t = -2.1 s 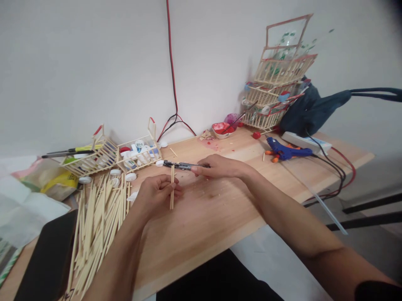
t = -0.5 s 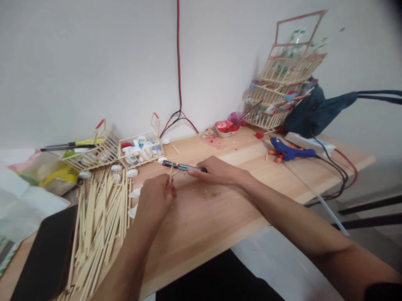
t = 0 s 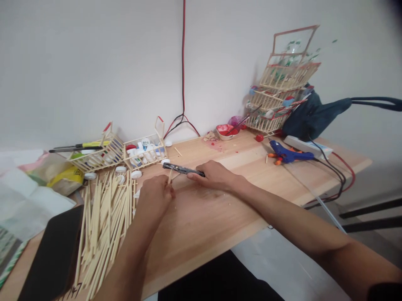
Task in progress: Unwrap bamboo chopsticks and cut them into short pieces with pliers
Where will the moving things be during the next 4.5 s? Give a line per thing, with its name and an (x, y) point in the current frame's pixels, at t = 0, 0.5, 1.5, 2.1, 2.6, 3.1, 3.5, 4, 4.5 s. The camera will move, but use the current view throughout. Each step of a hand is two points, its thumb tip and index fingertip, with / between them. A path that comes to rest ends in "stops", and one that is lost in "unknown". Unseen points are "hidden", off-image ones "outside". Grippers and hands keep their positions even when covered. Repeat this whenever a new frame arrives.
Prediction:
black cutting pliers: (185, 171) (189, 158) stops
pair of short bamboo chopstick pieces: (169, 181) (169, 174) hidden (165, 170) (167, 167) stops
left hand: (167, 187)/(173, 193) (173, 167)/(175, 173) unknown
right hand: (186, 177)/(202, 181) (190, 166)/(205, 171) (189, 167)/(202, 174) (187, 168)/(199, 174) (195, 160)/(195, 176) stops

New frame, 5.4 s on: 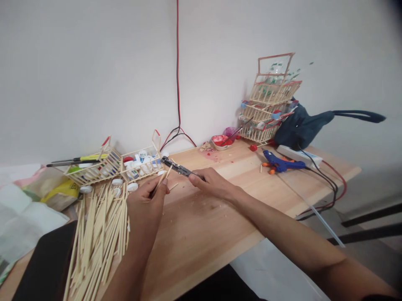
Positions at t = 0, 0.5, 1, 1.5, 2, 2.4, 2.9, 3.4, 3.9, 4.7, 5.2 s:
black cutting pliers: (183, 171) (183, 171) (184, 170) (188, 161) (189, 161) (189, 161) (190, 159) (190, 160) (189, 160) (191, 163) (207, 152)
pair of short bamboo chopstick pieces: (163, 181) (163, 183) (163, 181) (163, 179) (166, 183) (167, 179) (171, 183) (170, 183) (170, 184) (193, 200) (199, 183)
left hand: (165, 182)/(167, 192) (166, 182)/(167, 193) (168, 181)/(168, 189) (169, 176)/(171, 173) (170, 178)/(172, 176) (171, 177)/(170, 170) (178, 182)/(176, 178) (179, 183)/(174, 179) (176, 182)/(173, 177) (199, 190)/(197, 189) (205, 203)/(204, 198)
right hand: (188, 177)/(202, 185) (188, 177)/(202, 186) (188, 177)/(200, 185) (194, 164)/(198, 184) (195, 164)/(197, 184) (194, 164)/(196, 183) (195, 163)/(197, 181) (195, 164)/(197, 182) (195, 164)/(197, 182) (188, 181)/(193, 182) (195, 163)/(199, 166)

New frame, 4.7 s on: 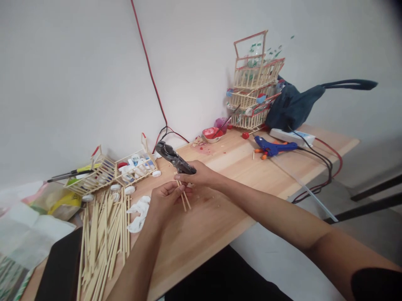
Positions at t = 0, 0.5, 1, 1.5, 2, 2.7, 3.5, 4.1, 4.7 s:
black cutting pliers: (178, 161) (193, 148) (190, 147) (189, 144) (191, 146) (183, 151) (179, 168) (179, 172) (177, 173)
pair of short bamboo chopstick pieces: (183, 196) (187, 179) (188, 180) (189, 180) (189, 178) (183, 186) (164, 191) (161, 194) (159, 197)
left hand: (187, 185)/(187, 185) (194, 197)/(194, 193) (196, 198)/(198, 202) (198, 198)/(201, 203) (197, 196)/(201, 203) (182, 181)/(187, 180) (167, 185)/(172, 189) (166, 189)/(170, 194) (165, 191)/(168, 197)
right hand: (176, 178)/(182, 179) (182, 160)/(187, 162) (180, 161)/(187, 165) (181, 161)/(188, 164) (181, 160)/(189, 164) (178, 169)/(184, 171) (182, 173)/(186, 183) (181, 177)/(190, 184) (182, 182)/(197, 181)

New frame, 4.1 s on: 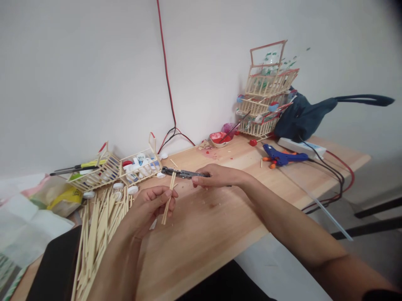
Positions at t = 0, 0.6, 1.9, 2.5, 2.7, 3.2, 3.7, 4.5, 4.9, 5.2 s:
black cutting pliers: (187, 175) (185, 176) (181, 177) (180, 176) (180, 176) (182, 166) (187, 163) (192, 159) (192, 158) (192, 156)
pair of short bamboo chopstick pieces: (169, 197) (166, 200) (162, 199) (162, 199) (162, 198) (161, 190) (176, 196) (187, 189) (187, 186) (182, 185)
left hand: (175, 192)/(178, 197) (173, 194)/(174, 200) (172, 191)/(169, 202) (173, 191)/(169, 201) (172, 191)/(169, 198) (167, 187)/(170, 188) (181, 191)/(183, 190) (189, 191)/(195, 189) (189, 190)/(194, 189) (187, 187)/(188, 185)
right hand: (191, 181)/(197, 189) (190, 185)/(204, 186) (182, 185)/(196, 184) (182, 185)/(196, 182) (181, 184)/(196, 184) (186, 170)/(195, 185) (183, 173)/(187, 181) (186, 182)/(188, 184) (187, 179)/(189, 184) (188, 174)/(181, 174)

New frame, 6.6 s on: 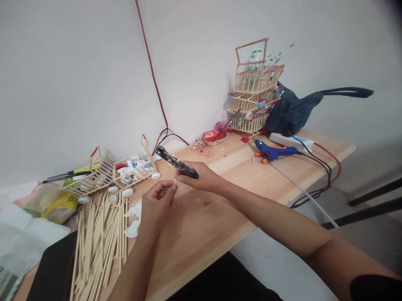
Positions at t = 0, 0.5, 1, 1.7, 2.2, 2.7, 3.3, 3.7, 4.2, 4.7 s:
black cutting pliers: (178, 164) (194, 144) (178, 165) (173, 174) (171, 176) stops
pair of short bamboo chopstick pieces: (174, 187) (156, 185) (143, 184) (146, 186) (146, 189) (148, 191) stops
left hand: (178, 185)/(174, 185) (160, 187)/(162, 183) (153, 181)/(153, 176) (153, 181)/(151, 176) (152, 182)/(153, 177) (152, 185)/(155, 181) (152, 187)/(156, 185) (151, 186)/(156, 185) (155, 181)/(157, 177) (155, 184)/(159, 185)
right hand: (179, 178)/(179, 178) (185, 162)/(188, 163) (179, 177)/(182, 178) (175, 173)/(171, 190) (171, 183)/(177, 191) (171, 185)/(184, 194) (170, 188)/(190, 193) (170, 184)/(185, 196) (172, 181)/(179, 194) (170, 183)/(182, 196)

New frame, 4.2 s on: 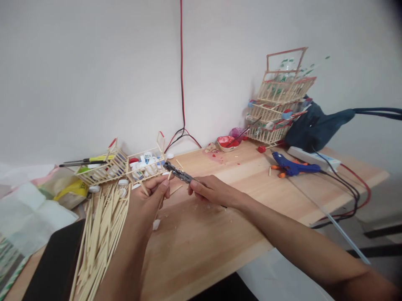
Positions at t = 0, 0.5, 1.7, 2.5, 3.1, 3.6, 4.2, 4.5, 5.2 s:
pair of short bamboo chopstick pieces: (163, 189) (164, 190) (165, 191) (164, 194) (163, 201) (165, 199) stops
left hand: (171, 180)/(172, 176) (171, 183)/(173, 184) (170, 185)/(173, 196) (172, 183)/(173, 183) stops
right hand: (189, 183)/(191, 197) (187, 184)/(194, 199) (186, 187)/(200, 199) (188, 183)/(198, 200) (188, 184)/(198, 199) (188, 184)/(199, 197) (187, 186)/(200, 194) (187, 186)/(201, 193) (187, 186)/(199, 196)

